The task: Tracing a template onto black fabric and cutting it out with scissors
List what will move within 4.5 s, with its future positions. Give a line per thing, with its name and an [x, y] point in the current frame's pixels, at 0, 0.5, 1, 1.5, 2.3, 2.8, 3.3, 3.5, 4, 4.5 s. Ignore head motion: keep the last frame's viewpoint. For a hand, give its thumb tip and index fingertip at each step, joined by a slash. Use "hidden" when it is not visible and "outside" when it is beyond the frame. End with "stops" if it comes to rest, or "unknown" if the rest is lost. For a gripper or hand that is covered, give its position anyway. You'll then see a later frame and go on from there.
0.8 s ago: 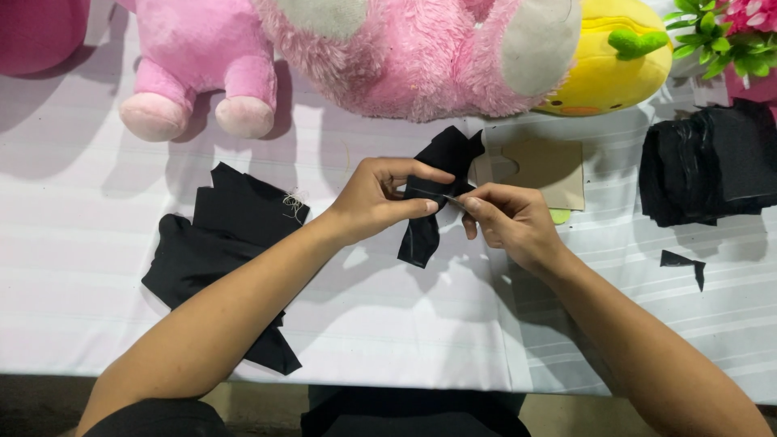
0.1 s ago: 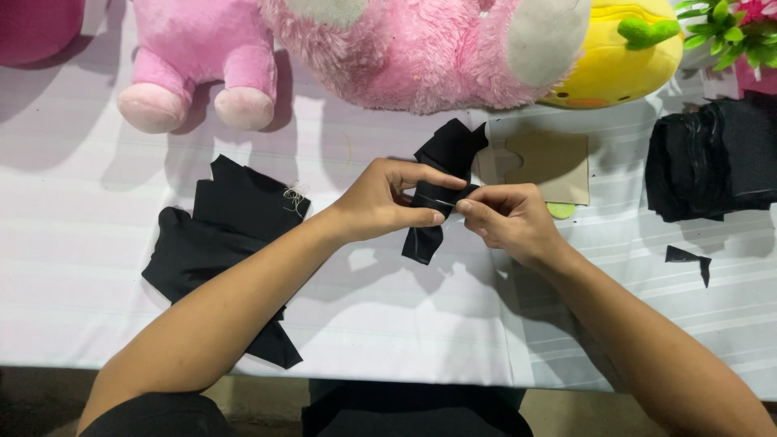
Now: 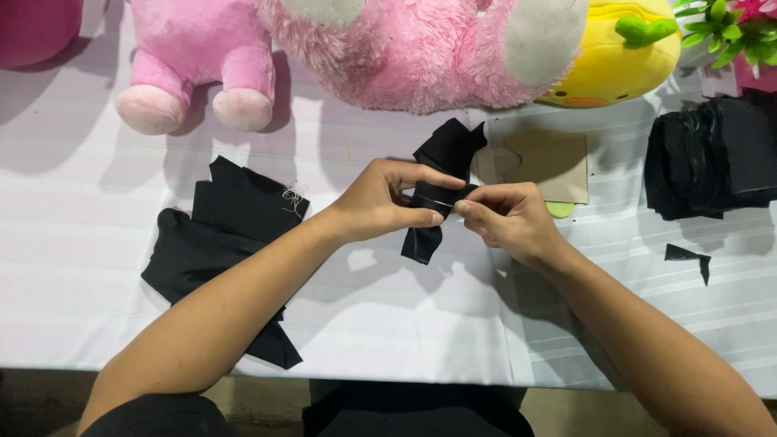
small black fabric piece: [439, 198] [440, 200] [439, 200] [440, 201] [440, 202] [439, 202] [438, 202] [441, 197] [422, 153] [431, 161]
metal thread snips: [458, 206] [457, 210] [453, 209] [451, 210] [448, 213] [446, 214] [444, 214] [447, 214] [477, 188] [455, 194]
left hand: [433, 217]/[453, 184] [437, 220]/[460, 183] [436, 221]/[459, 183] [442, 224]/[466, 186] [443, 229]/[468, 185] [442, 230]/[467, 188] [440, 231]/[468, 186] [439, 224]/[464, 178] [413, 175]/[434, 125] [429, 178]/[439, 140]
right hand: [462, 204]/[460, 219] [459, 206]/[463, 227] [455, 206]/[461, 224] [454, 207]/[460, 226] [451, 210]/[455, 226] [446, 213]/[450, 226] [446, 213]/[445, 221] [449, 213]/[447, 220] [471, 194]/[476, 170] [467, 192]/[455, 190]

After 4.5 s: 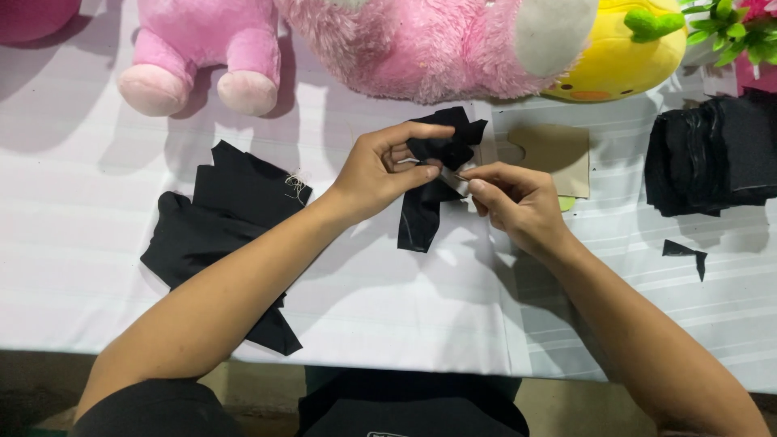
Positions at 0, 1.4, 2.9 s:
small black fabric piece: [439, 151] [457, 172] [439, 169]
metal thread snips: [461, 185] [456, 192] [481, 211]
left hand: [437, 167]/[449, 129] [444, 213]/[471, 157] [438, 186]/[453, 168]
right hand: [474, 182]/[461, 180] [462, 199]/[457, 204] [536, 391]/[529, 393]

